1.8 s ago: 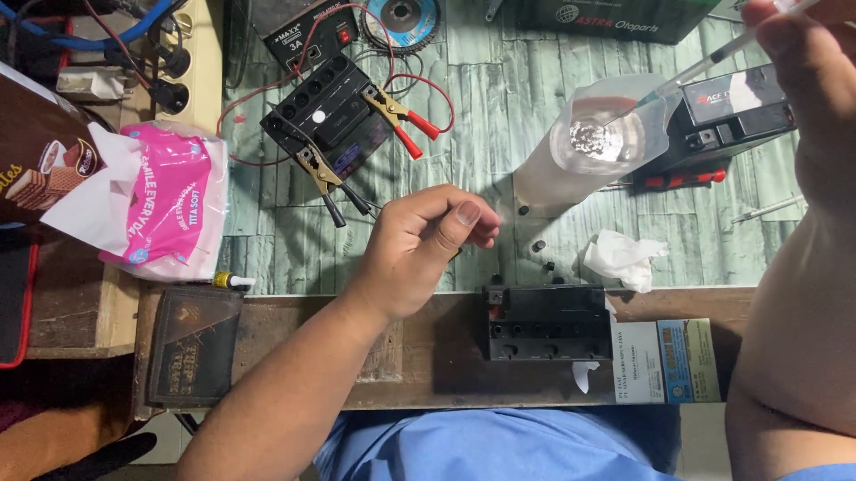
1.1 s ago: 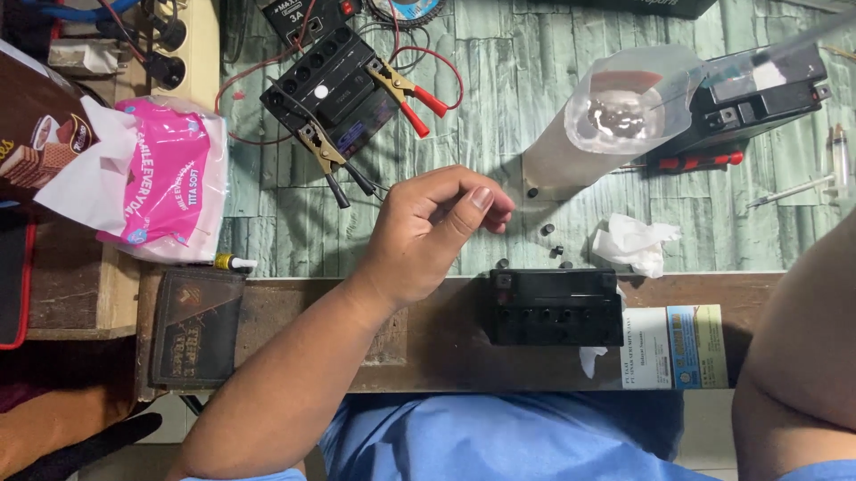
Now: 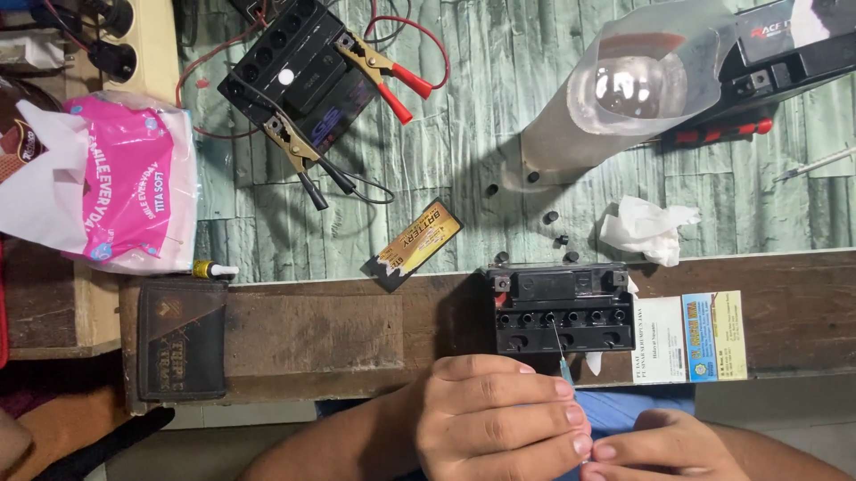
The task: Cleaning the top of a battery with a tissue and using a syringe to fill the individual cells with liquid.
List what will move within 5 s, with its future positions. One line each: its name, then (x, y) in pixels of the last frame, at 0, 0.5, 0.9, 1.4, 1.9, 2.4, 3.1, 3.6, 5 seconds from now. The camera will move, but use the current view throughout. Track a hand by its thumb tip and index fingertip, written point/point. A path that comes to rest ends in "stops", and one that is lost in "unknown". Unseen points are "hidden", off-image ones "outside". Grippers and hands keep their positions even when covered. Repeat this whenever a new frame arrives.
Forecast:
thin clear syringe with white plunger: (578, 421) (578, 423) (683, 415) (694, 347) (669, 329) (659, 318) (664, 317) (667, 314) (678, 310)
left hand: (568, 436)/(584, 443) (564, 425)/(579, 423) (545, 395)/(549, 371) (510, 316)/(554, 313) (656, 343)/(692, 312) (633, 329)/(670, 309) (630, 332)/(656, 307) (624, 329)/(653, 301) (644, 335)/(674, 315)
right hand: (572, 389)/(579, 370) (616, 470)/(590, 445) outside/(774, 478) (753, 366)/(802, 387) (698, 347)/(708, 336) (689, 332)/(689, 313) (700, 322)/(714, 314) (716, 318)/(733, 327) (766, 303)/(803, 319)

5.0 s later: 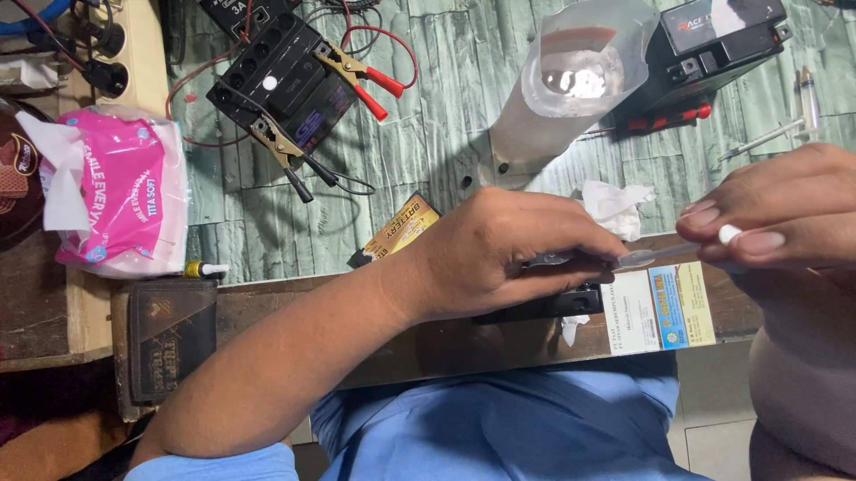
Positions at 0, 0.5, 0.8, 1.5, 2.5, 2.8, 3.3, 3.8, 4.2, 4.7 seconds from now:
thin clear syringe with white plunger: (631, 259) (634, 260) (635, 261) (636, 257) (759, 114) outside outside outside outside outside
left hand: (601, 279)/(624, 258) (604, 279)/(623, 258) (603, 281)/(624, 260) (604, 280)/(624, 256) (755, 119)/(801, 62) outside outside outside outside outside
right hand: (707, 249)/(736, 256) (723, 270)/(764, 252) (754, 254)/(755, 251) (748, 245)/(785, 197) (769, 127)/(792, 111) outside outside outside outside outside

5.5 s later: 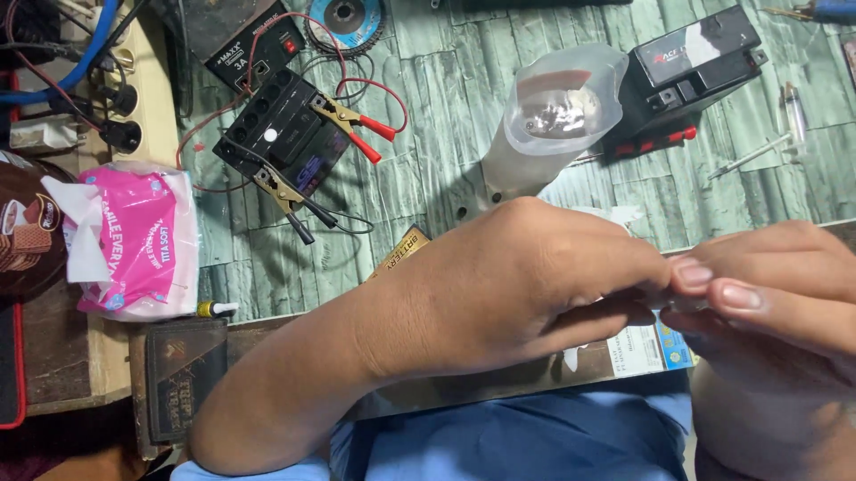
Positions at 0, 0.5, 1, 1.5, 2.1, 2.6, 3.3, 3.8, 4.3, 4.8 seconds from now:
thin clear syringe with white plunger: (655, 305) (639, 308) (620, 307) (617, 307) (609, 305) stops
left hand: (635, 314)/(679, 288) (622, 321)/(653, 298) (596, 321)/(617, 305) (598, 317)/(607, 308) (595, 316)/(596, 307) (596, 318)/(593, 308) (586, 312)/(576, 301) (581, 310)/(569, 296) (582, 310)/(578, 300) (582, 310)/(581, 302)
right hand: (670, 293)/(725, 302) (642, 292)/(678, 301) (631, 320)/(645, 298) (630, 310)/(633, 301) (623, 309)/(629, 299) (624, 308)/(627, 301) (641, 301)/(642, 298) (642, 298)/(659, 296) (670, 301)/(680, 301) (676, 289)/(692, 301)

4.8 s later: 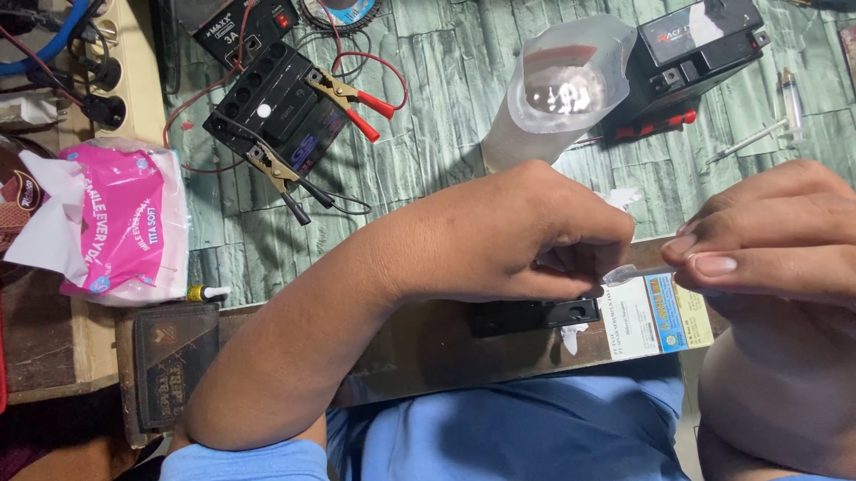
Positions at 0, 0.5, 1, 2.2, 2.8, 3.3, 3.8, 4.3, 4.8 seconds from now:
thin clear syringe with white plunger: (617, 277) (619, 275) (619, 273) (656, 264) (715, 10) outside outside outside (603, 0)
left hand: (589, 288)/(589, 279) (587, 286)/(588, 278) (589, 286)/(586, 274) (620, 276)/(626, 269) (678, 55)/outside (605, 30)/outside (601, 28)/outside (602, 31)/outside (604, 37)/outside
right hand: (684, 267)/(701, 277) (703, 269)/(711, 269) (711, 276)/(720, 269) (654, 296)/(818, 211) outside (608, 10)/outside (601, 12)/outside (602, 11)/outside outside

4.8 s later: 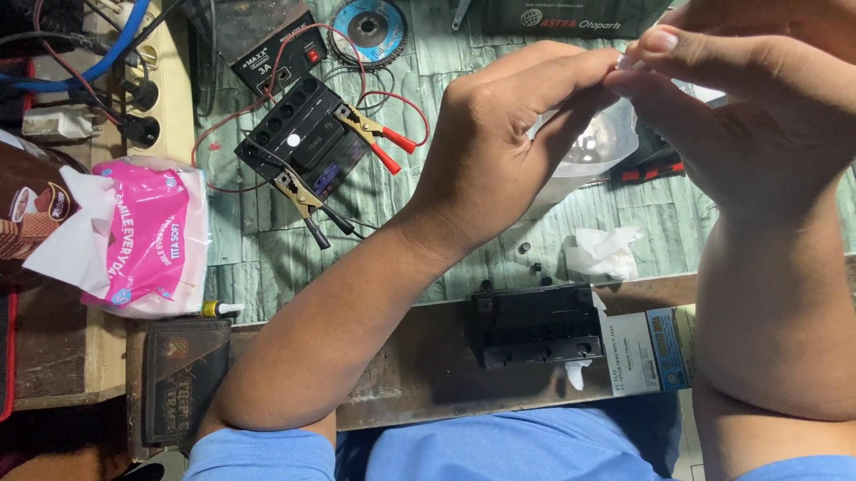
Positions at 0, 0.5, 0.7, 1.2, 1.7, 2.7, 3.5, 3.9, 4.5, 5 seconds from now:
thin clear syringe with white plunger: (615, 69) (627, 89) (734, 178) (712, 354) (659, 336) (628, 322) (619, 318) (619, 318) (622, 316) (625, 314)
left hand: (616, 101)/(622, 62) (636, 117)/(653, 75) (697, 211)/(734, 165) (682, 347)/(698, 344) (645, 337)/(635, 337) (607, 333)/(631, 323) (602, 326)/(622, 319) (608, 328)/(603, 316) stops
right hand: (612, 67)/(650, 44) (634, 80)/(679, 57) (746, 187)/(787, 155) (705, 337)/(738, 329) (651, 332)/(688, 324) (642, 331)/(650, 318) (633, 326)/(645, 312) (645, 323)/(646, 313) (644, 321)/(651, 313) (650, 313)/(658, 307)

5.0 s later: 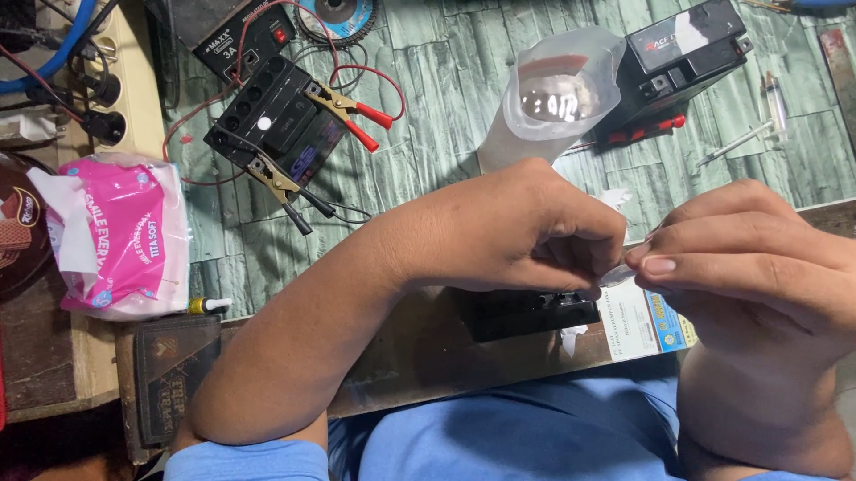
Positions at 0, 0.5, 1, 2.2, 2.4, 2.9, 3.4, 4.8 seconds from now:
right hand: (640, 271)/(648, 264) (645, 267)/(656, 265) (664, 270)/(668, 264) (698, 263)/(714, 272) (704, 270)/(722, 276) (706, 277)/(738, 271) (714, 275)/(742, 274) (735, 271)/(756, 272)

